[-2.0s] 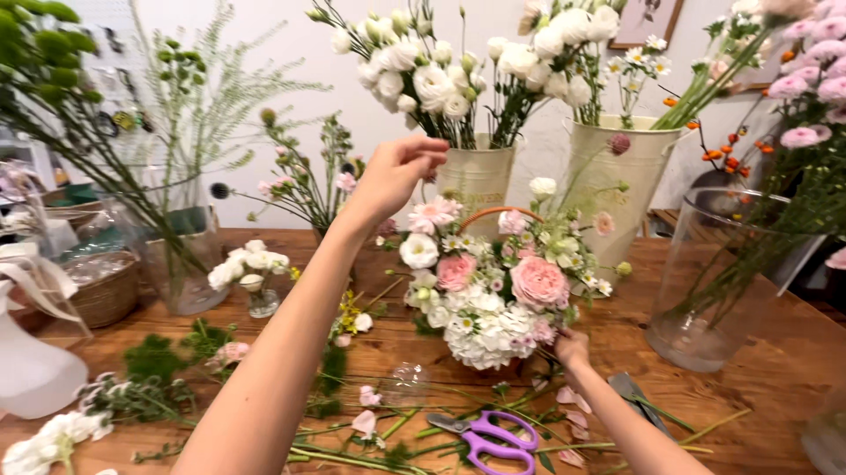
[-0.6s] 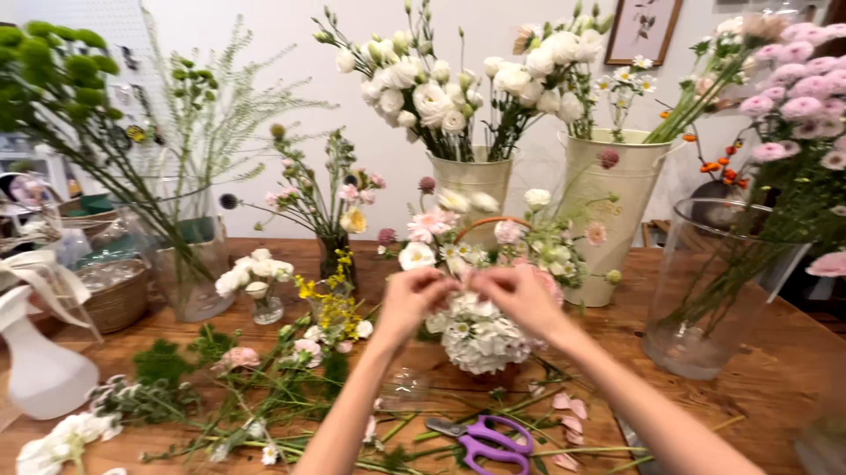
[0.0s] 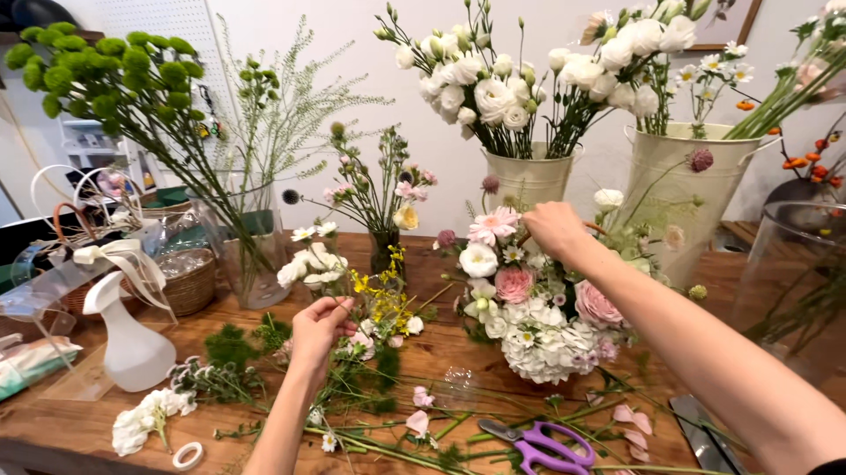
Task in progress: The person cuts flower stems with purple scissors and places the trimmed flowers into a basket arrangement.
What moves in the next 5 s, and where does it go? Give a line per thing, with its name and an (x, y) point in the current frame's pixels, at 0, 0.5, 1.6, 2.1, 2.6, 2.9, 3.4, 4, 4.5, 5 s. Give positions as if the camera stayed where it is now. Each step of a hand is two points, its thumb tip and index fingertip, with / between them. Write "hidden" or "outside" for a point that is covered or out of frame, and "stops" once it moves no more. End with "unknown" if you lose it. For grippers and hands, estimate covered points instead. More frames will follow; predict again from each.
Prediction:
wicker basket of flowers: (545, 314) (578, 354) (580, 353) (585, 343) (567, 338) stops
small white daisy sprig: (316, 247) (425, 285) (547, 280) (561, 291) (483, 295) (433, 308) (426, 320) (419, 356) (424, 347) (428, 349)
left hand: (351, 303)/(349, 302) (445, 341)/(440, 339) (546, 334)/(547, 333) (556, 340)/(559, 341) (498, 353)/(496, 358) (464, 359)/(465, 363) (480, 362)/(478, 364) (484, 371)/(483, 377) (467, 361)/(470, 364) (470, 366)/(472, 366)
right hand: (541, 230)/(540, 237) (621, 264)/(613, 259) (596, 414)/(601, 384) (609, 393)/(615, 373) (551, 474)/(526, 428) (528, 440)/(515, 429) (510, 406)/(514, 436) (515, 407)/(517, 434) (520, 404)/(523, 441) (511, 406)/(510, 429)

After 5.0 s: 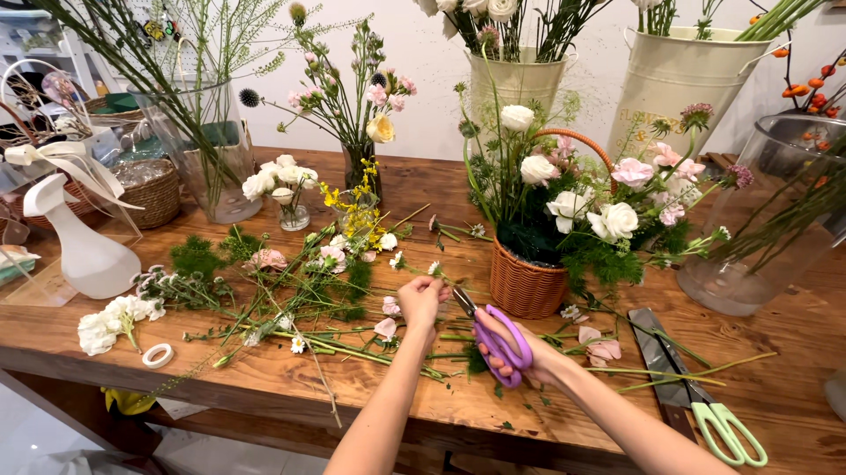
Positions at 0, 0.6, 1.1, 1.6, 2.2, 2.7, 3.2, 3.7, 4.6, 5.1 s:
purple scissors: (492, 335) (494, 337) (531, 330) (549, 353) (528, 349) (523, 348) (554, 360) stops
short white daisy stem: (435, 269) (441, 272) (440, 270) (441, 271) (453, 254) (473, 244) (524, 167) (554, 212) stops
left hand: (442, 280)/(444, 281) (441, 286)/(441, 288) (419, 288)/(404, 283) (471, 298)/(455, 295) (468, 300)/(463, 305) (478, 304)/(477, 306) (537, 242)/(540, 241) (557, 231)/(555, 237) (558, 240)/(556, 240) (553, 245)/(551, 249)
right hand: (476, 314)/(474, 336) (477, 320)/(478, 336) (523, 326)/(518, 333) (527, 366)/(534, 348) (519, 368)/(522, 331) (515, 361)/(519, 328) (536, 365)/(536, 330) (575, 328)/(572, 322) (565, 310)/(564, 311) (567, 317)/(563, 312)

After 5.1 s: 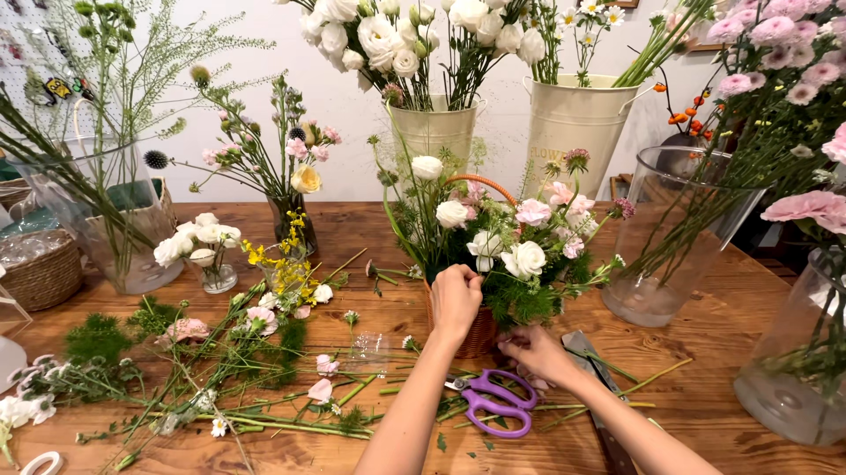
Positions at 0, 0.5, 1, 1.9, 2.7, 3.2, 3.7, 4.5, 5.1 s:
small white daisy sprig: (350, 319) (350, 319) (350, 319) (350, 319) (350, 319) (350, 319) (354, 326) (468, 234) (462, 215)
left hand: (479, 281)/(477, 285) (479, 270)/(478, 274) (481, 272)/(476, 276) (482, 276)/(476, 277) (449, 275)/(450, 270) (313, 325)/(317, 333) (353, 346)/(353, 350) (475, 260)/(473, 264) (485, 242)/(486, 244)
right hand: (500, 351)/(498, 345) (500, 349)/(497, 346) (494, 347)/(494, 343) (480, 318)/(495, 339) (484, 320)/(498, 307) (494, 324)/(500, 315) (502, 321)/(523, 293) (493, 326)/(506, 303) (491, 325)/(502, 304)

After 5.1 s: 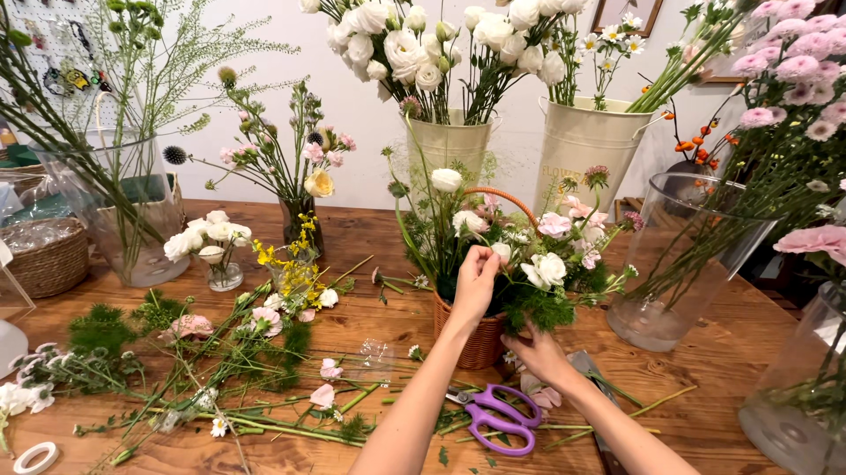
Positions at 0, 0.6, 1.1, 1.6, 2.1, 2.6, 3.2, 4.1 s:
small white daisy sprig: (476, 227) (498, 225) (492, 234) (498, 235) (500, 233) (499, 237) (497, 238) (494, 245)
left hand: (496, 255)/(498, 257) (498, 258)/(495, 260) (492, 273)/(491, 275) (495, 278)/(494, 278) (493, 278)/(493, 279) (491, 283)/(489, 286) (492, 287)/(489, 289) (489, 289)/(486, 293)

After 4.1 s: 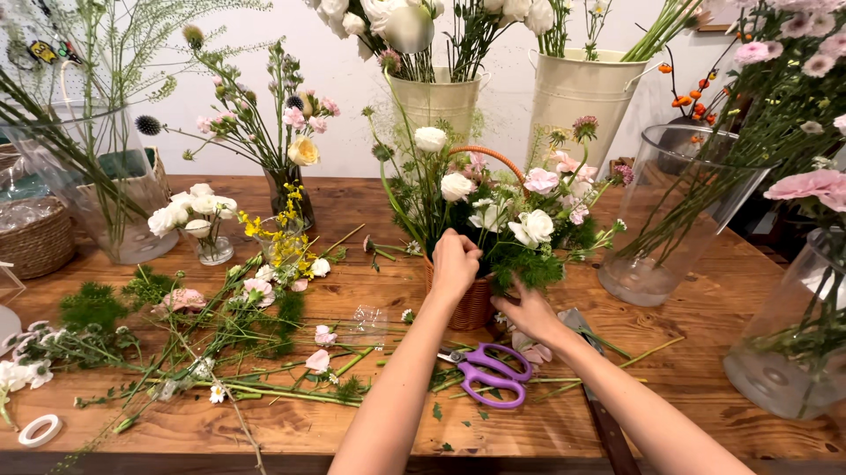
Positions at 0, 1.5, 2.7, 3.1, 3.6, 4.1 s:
wicker basket of flowers: (469, 268) (468, 267) (401, 269) (403, 262) (414, 254) (414, 254)
left hand: (478, 250)/(476, 255) (429, 258)/(432, 255) (345, 300)/(355, 288) (350, 281)/(361, 274) (316, 273)/(328, 274) (280, 272)/(288, 270)
right hand: (486, 297)/(502, 274) (492, 292)/(505, 283) (397, 371)/(394, 325) (405, 362)/(408, 326) (464, 345)/(464, 324) (457, 342)/(454, 332)

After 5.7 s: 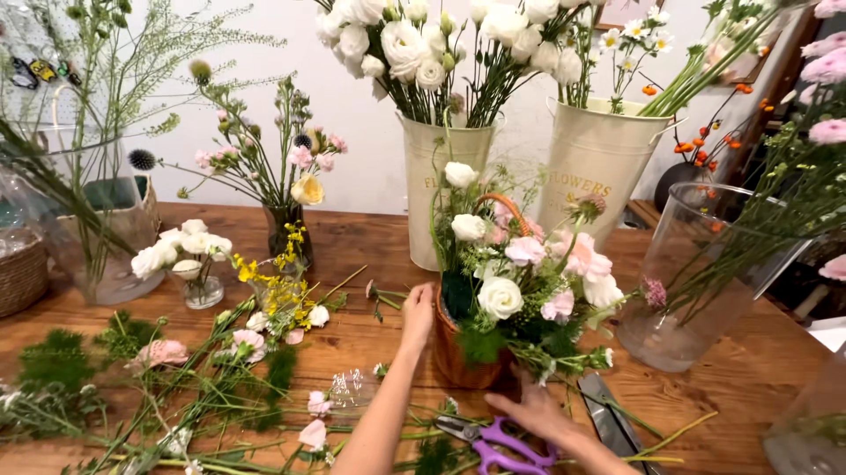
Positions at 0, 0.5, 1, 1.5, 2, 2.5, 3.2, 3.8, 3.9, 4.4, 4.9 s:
wicker basket of flowers: (486, 323) (469, 339) (462, 335) stops
short white daisy stem: (381, 371) (387, 353) (395, 333) (403, 312) (462, 289) (481, 263) (475, 264) (478, 261) stops
left hand: (427, 291)/(433, 286) (408, 326)/(417, 337) (389, 385)/(379, 381) (424, 354)/(424, 354) (477, 343)/(475, 339) (489, 300)/(489, 303) (480, 309)/(479, 309) (476, 309)/(482, 312) (477, 308)/(480, 310) (482, 311)/(483, 311) (483, 313)/(484, 312)
right hand: (486, 392)/(512, 368) (489, 372)/(501, 377) (476, 382)/(484, 366) (453, 402)/(444, 388) (483, 440)/(474, 419) (497, 452)/(486, 435) (494, 452)/(484, 438) (492, 443)/(482, 430) (492, 422)/(482, 413) (544, 276)/(550, 241) (526, 273)/(531, 245)

